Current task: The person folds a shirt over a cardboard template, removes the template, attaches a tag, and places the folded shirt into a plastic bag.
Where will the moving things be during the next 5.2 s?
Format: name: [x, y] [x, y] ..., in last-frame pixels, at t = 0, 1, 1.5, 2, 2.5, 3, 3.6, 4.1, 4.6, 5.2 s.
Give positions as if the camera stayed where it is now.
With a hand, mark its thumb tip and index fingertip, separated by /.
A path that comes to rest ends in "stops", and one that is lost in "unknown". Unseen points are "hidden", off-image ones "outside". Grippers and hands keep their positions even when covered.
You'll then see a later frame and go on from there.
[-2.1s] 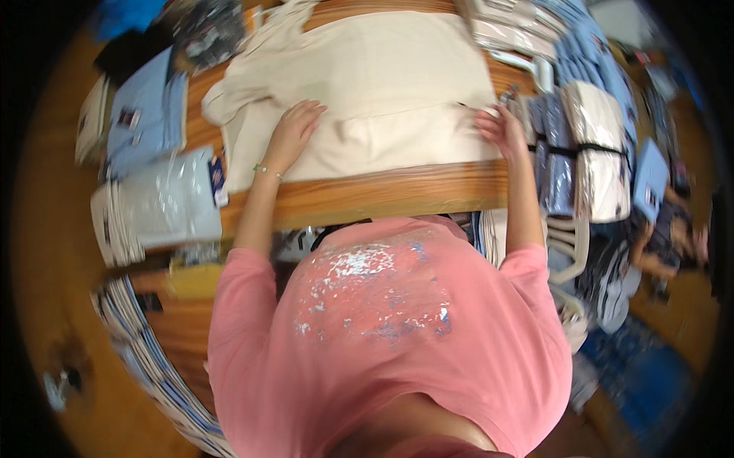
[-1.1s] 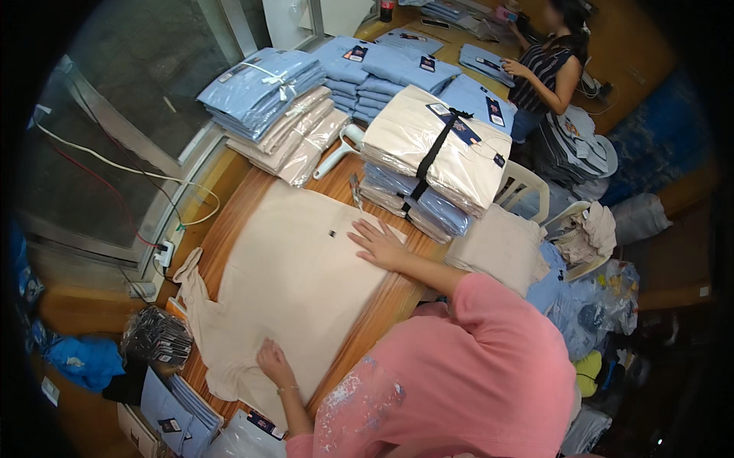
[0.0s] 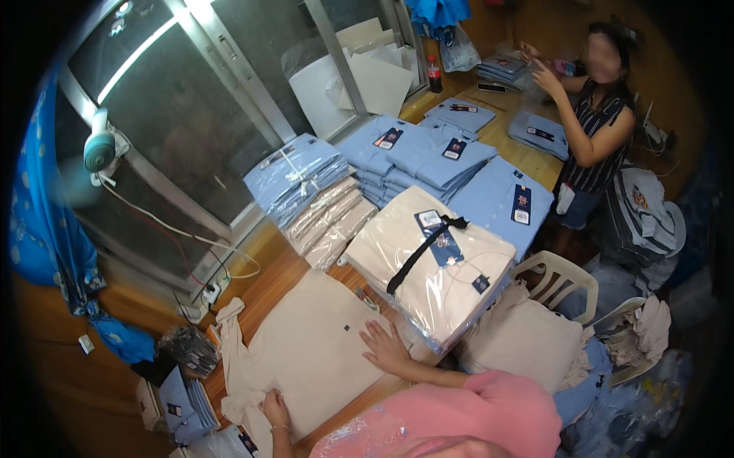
cream long-sleeved shirt: [312, 349] [307, 366] [283, 383] [272, 397] [286, 399] [289, 401] [291, 406] [286, 405] [287, 389] [291, 382]
left hand: [281, 398]/[277, 392] [265, 425]/[265, 424] [280, 436]/[267, 431] [266, 427]/[254, 423] [254, 430]/[252, 426] [246, 412]/[245, 408] [242, 411]/[239, 407] [242, 413]/[240, 411] [264, 414]/[257, 412] [258, 412]/[252, 408]
right hand: [365, 355]/[363, 332] [287, 400]/[283, 390] [259, 403]/[257, 402] [237, 381]/[236, 380] [263, 374]/[260, 374] [263, 379]/[260, 377] [266, 389]/[266, 389] [242, 384]/[242, 376] [231, 340]/[234, 344] [225, 356]/[223, 349]

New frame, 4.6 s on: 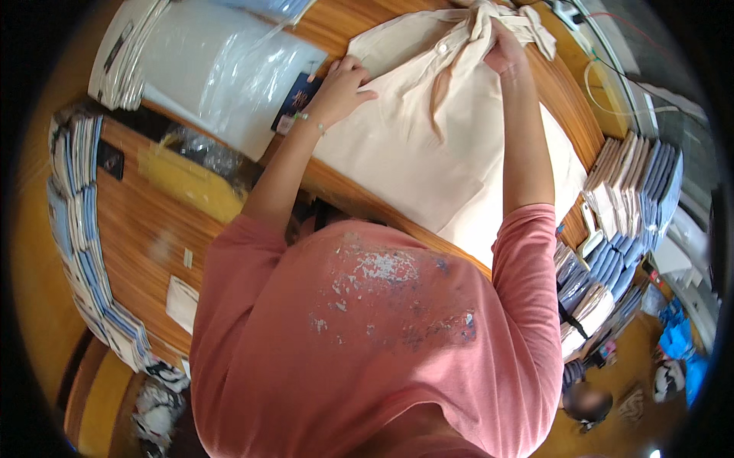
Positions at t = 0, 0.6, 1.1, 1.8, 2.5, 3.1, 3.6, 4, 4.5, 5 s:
cream long-sleeved shirt: [442, 132] [476, 163] [462, 172] [475, 167] [486, 196] [448, 174] [428, 178] [451, 183] [461, 194] [455, 185]
left hand: [374, 94]/[365, 76] [397, 105]/[395, 89] [345, 112]/[353, 109] [406, 156]/[417, 132] [389, 31]/[399, 35] [330, 158]/[326, 139] [351, 64]/[362, 54] [400, 125]/[374, 127] [368, 87]/[355, 85] [394, 100]/[397, 82]
right hand: [486, 18]/[473, 16] [490, 34]/[493, 23] [497, 229]/[514, 214] [539, 220]/[545, 215] [570, 248]/[572, 243] [513, 198]/[523, 181] [420, 148]/[416, 136] [501, 221]/[497, 215] [510, 240]/[506, 232] [511, 217]/[514, 209]

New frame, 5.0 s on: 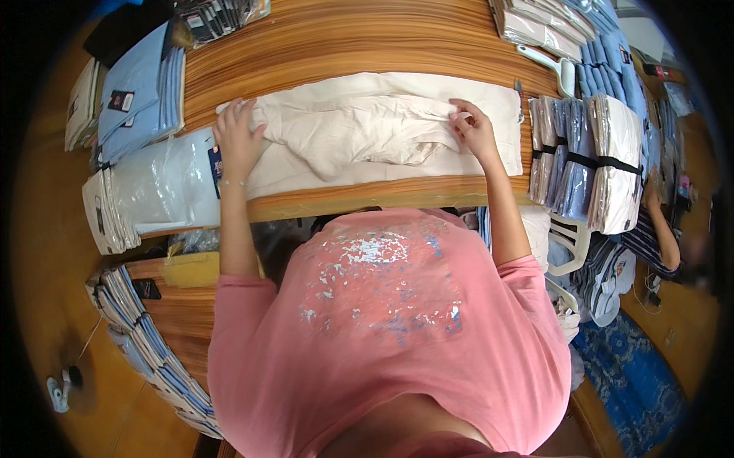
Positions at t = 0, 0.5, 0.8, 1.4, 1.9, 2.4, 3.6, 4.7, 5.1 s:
cream long-sleeved shirt: [367, 132] [392, 129] [384, 125] [392, 131] [382, 131] [373, 129] [341, 140] [300, 141] [287, 134]
small thread snips: [518, 94] [518, 94] [518, 94] [517, 90] [511, 85] [516, 89] [487, 58] [256, 95] [256, 89]
left hand: [265, 119]/[256, 107] [392, 151]/[403, 133] [394, 146]/[401, 133] [354, 147]/[343, 122] [280, 131]/[261, 133] [270, 120]/[257, 107] [230, 116]/[227, 113] [226, 112]/[219, 107] [230, 170]/[229, 170]
right hand: [452, 114]/[450, 105] [442, 148]/[444, 139] [442, 146]/[441, 143] [510, 93]/[515, 87] [511, 88]/[515, 78] [510, 114]/[514, 97] [493, 51]/[495, 43] [255, 103]/[251, 89] [256, 97]/[253, 85]

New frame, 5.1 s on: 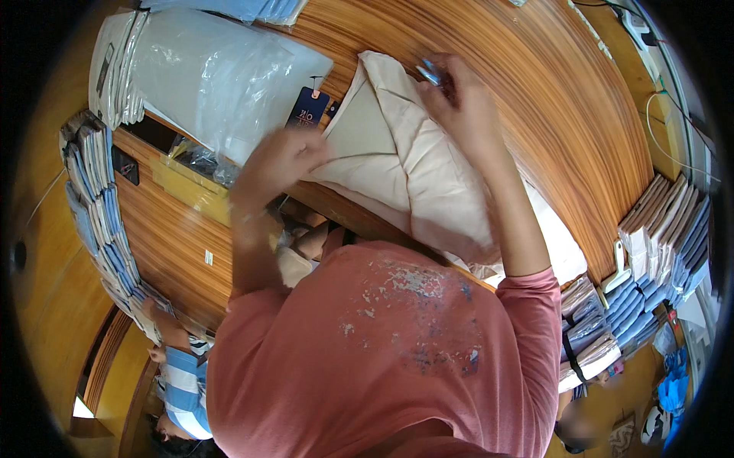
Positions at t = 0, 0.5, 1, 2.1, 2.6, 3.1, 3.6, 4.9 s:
cream long-sleeved shirt: [424, 166] [435, 173] [430, 174] [427, 184] [469, 209] [496, 230] [517, 251] [470, 206]
small thread snips: [436, 77] [469, 89] [448, 82] [387, 70] [597, 228] [603, 250] stops
left hand: [328, 149]/[323, 141] [393, 66]/[388, 53] [374, 66]/[374, 65] [372, 59]/[369, 62] [374, 169]/[389, 141] [486, 244]/[515, 231] [516, 255]/[532, 246] [502, 260]/[522, 245]
right hand: [426, 85]/[435, 64] [457, 93]/[469, 74] [441, 92]/[454, 70] [385, 76]/[402, 55] [594, 221]/[604, 217] [548, 265]/[561, 270] [544, 252]/[557, 250] [553, 227]/[550, 220]

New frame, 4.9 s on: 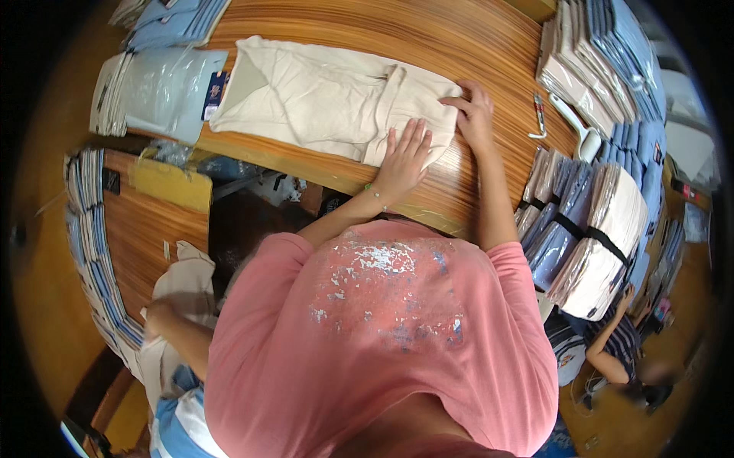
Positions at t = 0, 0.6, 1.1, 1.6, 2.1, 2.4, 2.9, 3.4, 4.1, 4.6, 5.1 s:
cream long-sleeved shirt: [338, 101] [357, 120] [358, 120] [359, 120] [360, 119] [359, 118] [360, 113] [358, 104] [380, 137] [382, 132] [378, 141]
navy hang tag: [214, 95] [214, 95] [214, 95] [214, 95] [214, 95] [214, 95] [214, 95] [292, 53] [381, 132] stops
left hand: [425, 166]/[430, 133] [283, 101]/[289, 93] [288, 105]/[286, 100] [294, 108]/[293, 102] [281, 97]/[285, 100] [276, 95]/[282, 98] [295, 102]/[282, 102] [287, 72]/[278, 70] [301, 171]/[308, 158] [316, 170]/[314, 169] [318, 178]/[313, 158]
right hand: [460, 110]/[445, 99] [387, 61]/[396, 56] [384, 61]/[395, 63] [380, 48]/[374, 48] [378, 52]/[377, 46] [375, 47]/[375, 43] [371, 55]/[375, 40] [392, 36]/[399, 31] [425, 210]/[424, 200] [410, 203]/[410, 201] [406, 202]/[421, 192]

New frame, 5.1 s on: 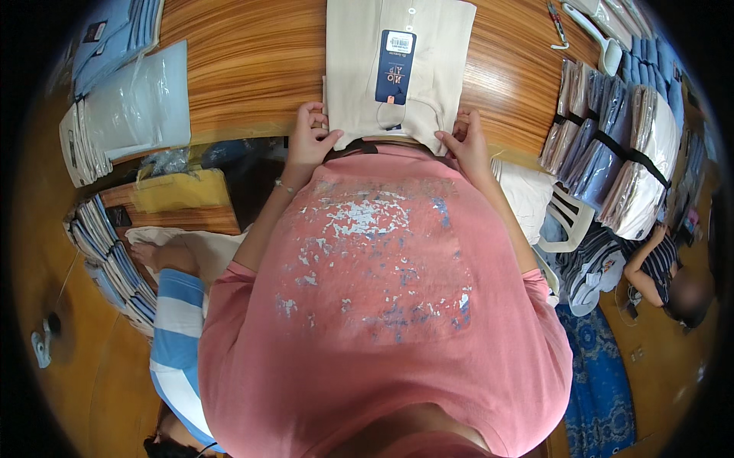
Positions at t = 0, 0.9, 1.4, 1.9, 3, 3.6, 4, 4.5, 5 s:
navy hang tag: [395, 68] [421, 60] stops
clear plastic bag: hidden hidden [131, 112] [149, 104] outside outside outside outside outside
left hand: [336, 128]/[324, 109] [386, 107]/[378, 97] [149, 107]/[143, 111] [149, 91]/[131, 86] outside outside outside outside outside
right hand: [439, 132]/[452, 119] [430, 71]/[430, 64] [310, 46]/[301, 36] [157, 54]/[159, 48] outside outside outside outside outside

